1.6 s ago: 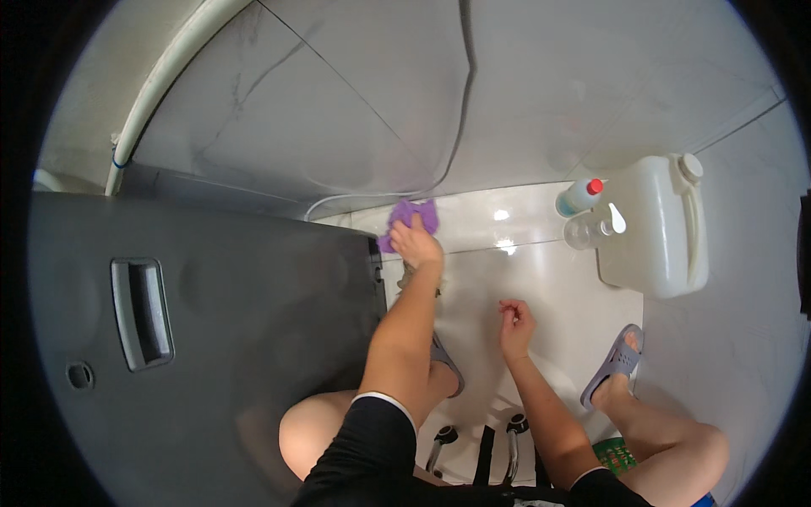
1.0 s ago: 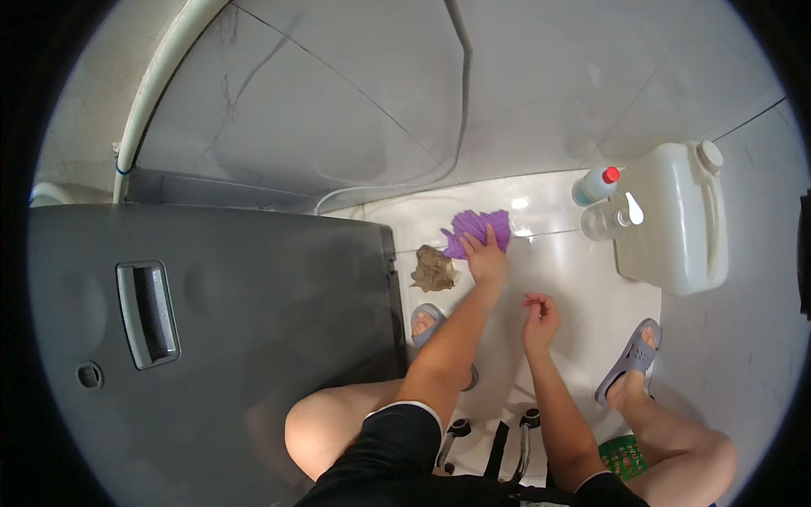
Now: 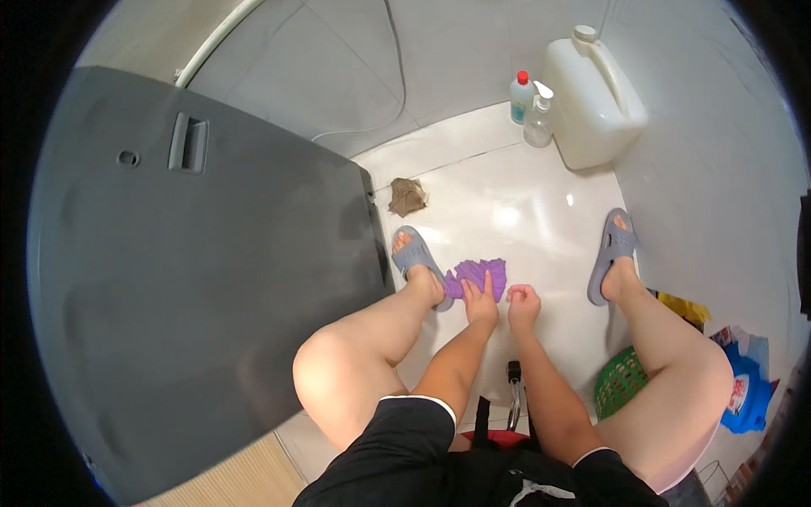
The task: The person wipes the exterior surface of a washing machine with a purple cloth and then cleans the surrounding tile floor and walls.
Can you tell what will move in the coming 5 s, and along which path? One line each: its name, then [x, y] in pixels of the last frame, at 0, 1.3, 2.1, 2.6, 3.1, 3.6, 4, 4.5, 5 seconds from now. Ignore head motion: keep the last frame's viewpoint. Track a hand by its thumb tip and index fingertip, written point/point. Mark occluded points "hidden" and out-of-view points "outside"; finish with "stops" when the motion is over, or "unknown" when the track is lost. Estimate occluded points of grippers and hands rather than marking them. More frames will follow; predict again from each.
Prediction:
purple cleaning cloth: [476, 278] [448, 302] [395, 290] [397, 249] [445, 298] [461, 376] [519, 258] [495, 302] [465, 396]
left hand: [488, 299]/[485, 271] [434, 314]/[425, 296] [481, 338]/[460, 314] [484, 334]/[465, 311] [466, 364]/[463, 351] [425, 339]/[417, 319] [452, 353]/[435, 317] unknown
right hand: [517, 292]/[511, 289] [457, 309]/[454, 294] [416, 292]/[403, 285] [401, 269]/[391, 250] [450, 281]/[444, 270] [459, 387]/[454, 383] [512, 271]/[508, 254] [501, 315]/[495, 304] [465, 402]/[459, 394]

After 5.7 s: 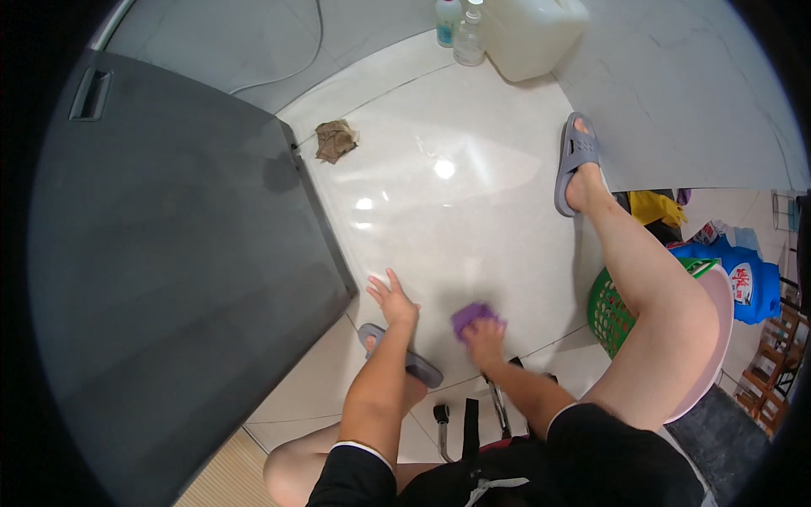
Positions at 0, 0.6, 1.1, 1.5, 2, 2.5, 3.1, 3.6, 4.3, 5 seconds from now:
purple cleaning cloth: [474, 321] [476, 226] [454, 353] [454, 353] [454, 353] [454, 353] [454, 353] [454, 353] [454, 353] [449, 329]
pink basin nested in green basket: [640, 319] [640, 319] [640, 319] [640, 319] [662, 300] [662, 302] [660, 277] [506, 96] [402, 67] [402, 67]
right hand: [474, 334]/[470, 327] [473, 243]/[474, 229] [458, 285]/[463, 264] [672, 427]/[699, 409] [674, 374]/[670, 368] [651, 376]/[659, 357] [652, 347]/[660, 321] [568, 174]/[571, 147] [494, 244]/[481, 236] [458, 347]/[448, 331]

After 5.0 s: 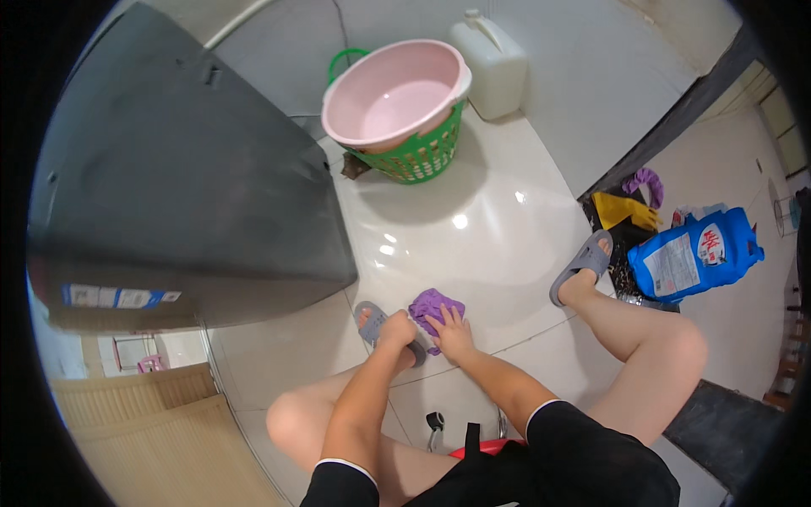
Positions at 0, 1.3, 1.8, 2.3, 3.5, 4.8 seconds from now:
purple cleaning cloth: [436, 312] [500, 217] [524, 292] [535, 186] [518, 308] [521, 311]
blue detergent bag: [693, 256] [693, 256] [693, 256] [693, 256] [693, 256] [717, 251]
left hand: [411, 324]/[407, 320] [465, 287]/[446, 241] [462, 287]/[444, 240] [459, 290]/[439, 243] [460, 288]/[442, 242] [616, 267]/[610, 247]
right hand: [445, 335]/[437, 318] [502, 228]/[494, 211] [521, 304]/[522, 294] [530, 202]/[527, 196] [517, 326]/[518, 308] [744, 246]/[740, 263]

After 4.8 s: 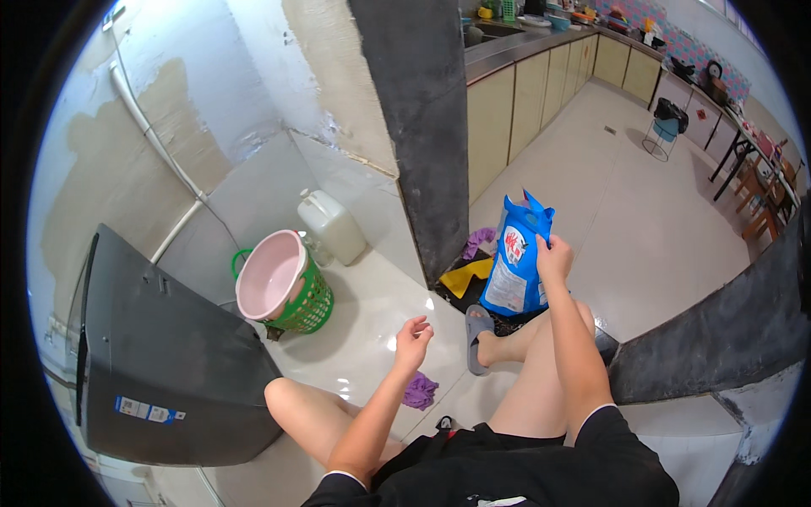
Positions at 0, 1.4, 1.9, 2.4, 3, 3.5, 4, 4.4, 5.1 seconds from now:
purple cleaning cloth: [419, 390] [419, 390] [413, 389] [443, 320] [483, 343] [444, 426] [515, 323] [450, 439] [461, 456]
blue detergent bag: [517, 260] [350, 250] stops
left hand: [430, 328]/[425, 317] [370, 331]/[356, 319] [388, 405]/[379, 393] [404, 414]/[400, 404] [413, 406]/[406, 374] [413, 406]/[409, 375] [412, 402]/[410, 374] [412, 408]/[406, 372] [409, 405]/[403, 371]
right hand: [539, 236]/[547, 249] [358, 238]/[359, 237] [413, 402]/[413, 385] [443, 344]/[437, 328] [490, 359]/[487, 347] [443, 439]/[440, 434] [512, 334]/[512, 322] [447, 445]/[443, 444] [463, 459]/[460, 458]

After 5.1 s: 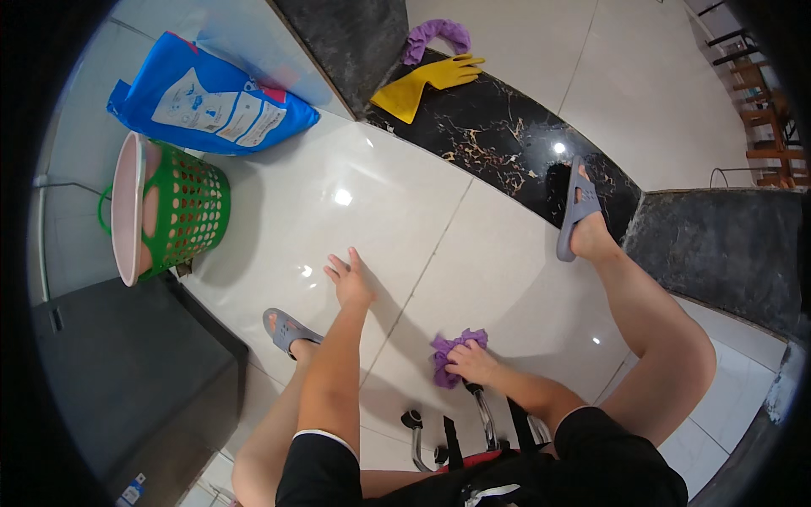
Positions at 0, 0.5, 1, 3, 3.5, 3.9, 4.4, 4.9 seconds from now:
purple cleaning cloth: [456, 354] [460, 207] [453, 222] [534, 273] [547, 284] [454, 341] [559, 236] [473, 375]
left hand: [372, 298]/[352, 250] [382, 296]/[362, 246] [371, 282]/[361, 246] [421, 315]/[397, 266] [418, 309]/[395, 261] [422, 309]/[400, 260] [423, 312]/[399, 262] [417, 312]/[392, 262]
right hand: [460, 359]/[455, 357] [448, 232]/[447, 209] [477, 237]/[475, 227] [519, 295]/[526, 279] [541, 289]/[544, 277] [448, 362]/[440, 349] [546, 233]/[557, 218] [474, 389]/[464, 385]

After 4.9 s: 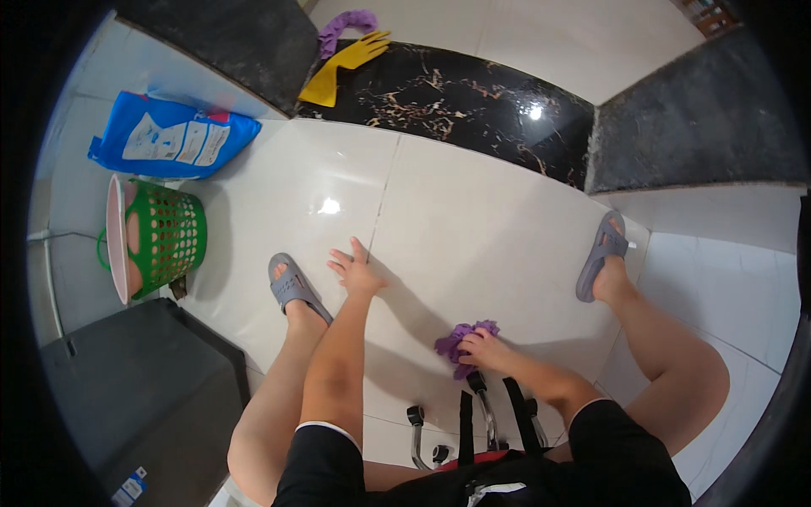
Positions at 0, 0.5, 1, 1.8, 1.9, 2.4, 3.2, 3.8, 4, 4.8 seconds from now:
purple cleaning cloth: [466, 345] [525, 249] [521, 227] [536, 249] [536, 219] [570, 292] [605, 237] [603, 246] [624, 238] [552, 312]
left hand: [388, 285]/[352, 240] [460, 286]/[451, 245] [477, 304]/[473, 255] [473, 302]/[469, 252] [473, 303]/[467, 251] [471, 304]/[466, 250] [472, 310]/[467, 247] [510, 324]/[500, 272] [512, 324]/[503, 272] [505, 315]/[503, 271]
right hand: [470, 360]/[458, 357] [523, 269]/[521, 254] [520, 233]/[513, 224] [533, 260]/[528, 249] [540, 224]/[532, 213] [561, 307]/[570, 292] [604, 251]/[610, 239] [610, 248]/[611, 239] [625, 235]/[632, 228] [545, 323]/[556, 312]

